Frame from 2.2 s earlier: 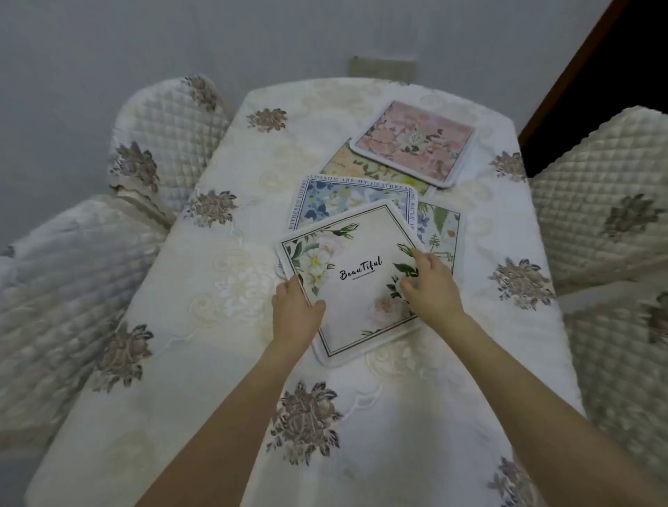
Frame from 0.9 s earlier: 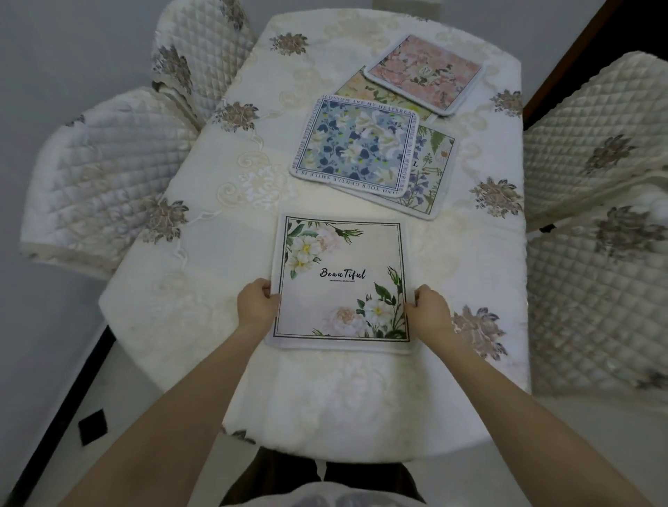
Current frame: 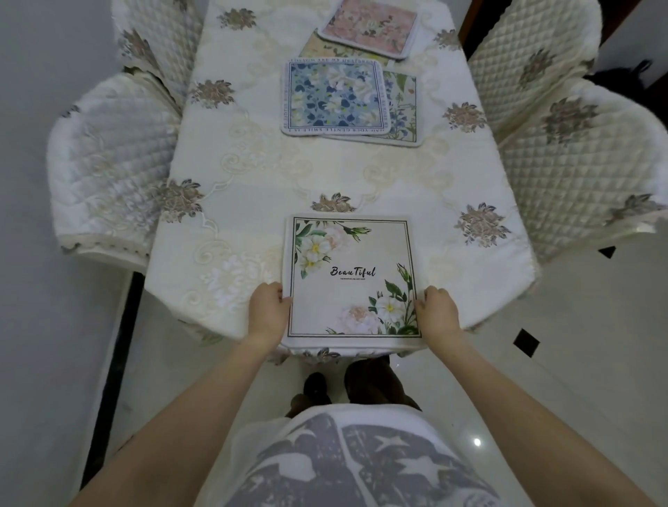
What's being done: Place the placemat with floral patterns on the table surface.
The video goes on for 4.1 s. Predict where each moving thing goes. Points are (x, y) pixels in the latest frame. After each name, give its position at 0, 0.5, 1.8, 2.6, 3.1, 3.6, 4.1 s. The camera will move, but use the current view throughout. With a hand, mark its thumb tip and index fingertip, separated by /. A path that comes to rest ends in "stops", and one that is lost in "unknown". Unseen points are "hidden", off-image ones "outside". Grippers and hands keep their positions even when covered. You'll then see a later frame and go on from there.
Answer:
white floral placemat with script lettering: (353, 277) (353, 284) (331, 227) stops
blue floral placemat: (335, 96) (335, 96) (334, 110) (334, 121) (324, 134) (286, 156) (255, 173)
left hand: (287, 300)/(285, 306) (287, 303)/(284, 280) (333, 112)/(321, 96) (311, 108)/(292, 96) (294, 127)/(275, 119) (249, 156)/(227, 143) (210, 177)/(187, 165)
right hand: (421, 298)/(425, 304) (424, 310)/(419, 298) (373, 112)/(378, 94) (357, 115)/(367, 102) (342, 134)/(352, 119) (301, 158)/(311, 140) (266, 176)/(276, 156)

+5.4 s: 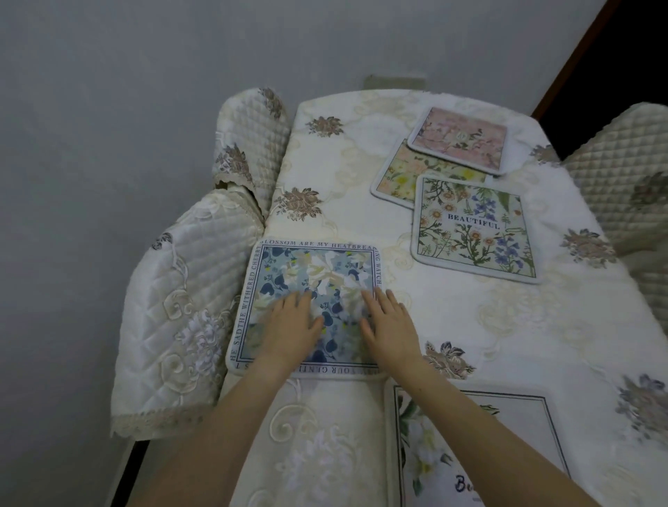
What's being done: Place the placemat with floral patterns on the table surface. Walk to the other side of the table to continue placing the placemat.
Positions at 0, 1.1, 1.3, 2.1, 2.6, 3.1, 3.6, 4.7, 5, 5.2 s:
blue floral placemat: (310, 304) (327, 304) (327, 304) (327, 304) (327, 304) (327, 304) (327, 304) (327, 304) (327, 304) hidden
wildflower BEAUTIFUL placemat: (475, 226) (449, 235) (450, 235) (487, 285) (522, 311) (536, 320) (537, 318) (540, 308) stops
left hand: (321, 312)/(307, 288) (444, 234)/(426, 218) (445, 235)/(427, 218) (501, 303)/(473, 275) (541, 338)/(507, 304) (574, 359)/(531, 325) (576, 357)/(536, 323) outside outside outside
right hand: (362, 315)/(365, 288) (519, 244)/(518, 232) (519, 247)/(517, 235) (576, 313)/(573, 294) (620, 354)/(616, 329) (655, 366)/(644, 339) (659, 366)/(647, 338) outside outside outside

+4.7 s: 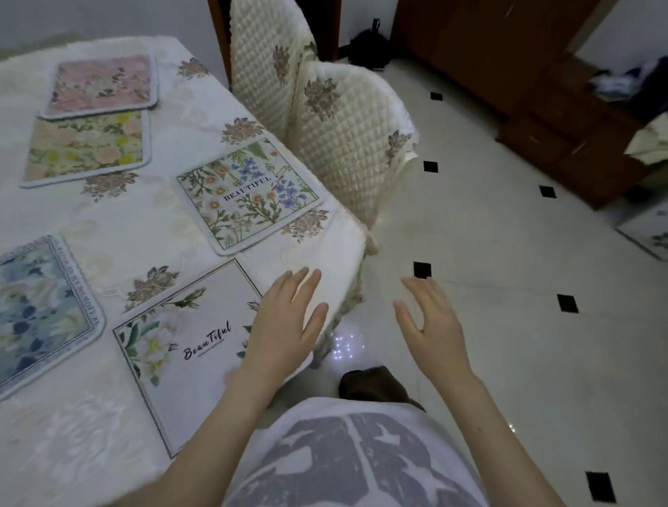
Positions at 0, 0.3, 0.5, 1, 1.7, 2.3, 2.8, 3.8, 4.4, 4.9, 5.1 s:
left hand: (322, 303)/(315, 274) (390, 293)/(379, 267) (456, 254)/(440, 232) (571, 211)/(547, 194) (520, 61)/(505, 58) (469, 2)/outside outside outside outside outside outside
right hand: (400, 305)/(404, 281) (455, 302)/(463, 277) (516, 277)/(521, 252) (614, 229)/(615, 211) (554, 80)/(556, 68) (504, 7)/outside outside outside outside outside outside

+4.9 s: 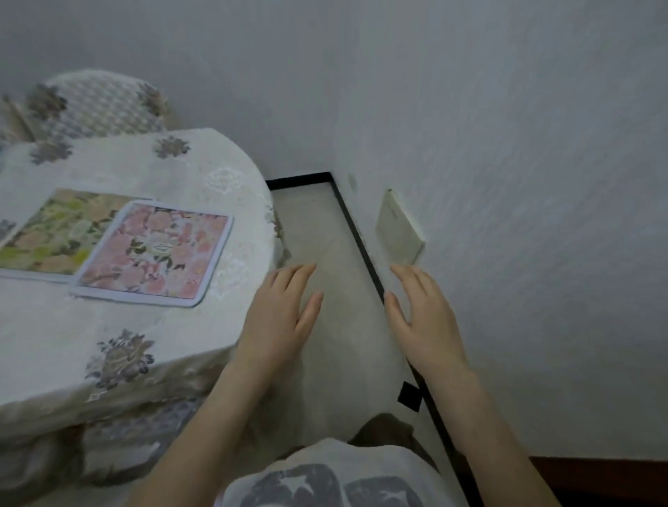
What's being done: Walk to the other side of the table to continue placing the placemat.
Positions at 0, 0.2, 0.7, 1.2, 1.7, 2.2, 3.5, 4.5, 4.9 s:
pink floral placemat: (156, 251) (156, 251) (156, 251) (156, 251) (156, 251) (161, 243) (115, 296) (101, 311) (101, 312)
yellow-green floral placemat: (63, 232) (63, 232) (63, 232) (63, 232) (63, 232) (63, 232) (63, 232) (63, 232) (78, 229)
left hand: (318, 291)/(311, 266) (309, 263)/(301, 245) (288, 159)/(272, 153) (239, 174)/(222, 174) (174, 165)/(155, 169) (168, 234)/(146, 247) (125, 306)/(98, 344) (117, 301)/(90, 319) (136, 224)/(111, 227)
right hand: (388, 292)/(392, 265) (363, 252)/(363, 230) (329, 145)/(319, 134) (259, 153)/(246, 148) (193, 145)/(176, 142) (178, 198)/(159, 201) (116, 249)/(93, 250) (108, 249)/(84, 251) (129, 210)/(108, 209)

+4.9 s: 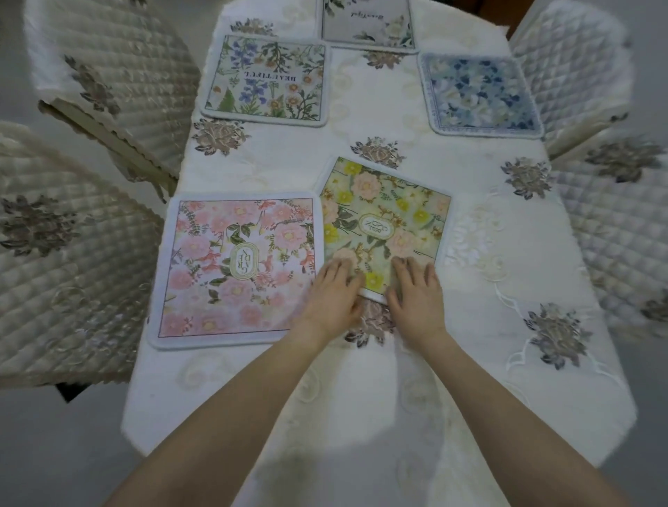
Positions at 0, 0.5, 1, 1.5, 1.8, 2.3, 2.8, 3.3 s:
yellow-green floral placemat: (378, 228) (382, 228) (438, 249) (438, 249) (461, 254) (510, 256) (524, 262) (525, 263)
left hand: (362, 298)/(361, 267) (377, 296)/(379, 270) (433, 316)/(439, 295) (404, 275)/(372, 251) (436, 287)/(412, 262) (492, 301)/(469, 278) (510, 315)/(483, 278) (510, 311)/(492, 276)
right hand: (392, 286)/(398, 259) (435, 265)/(451, 249) (505, 287)/(508, 273) (486, 288)/(499, 266) (513, 288)/(519, 267) (571, 279)/(566, 267) (554, 287)/(563, 265) (554, 287)/(555, 264)

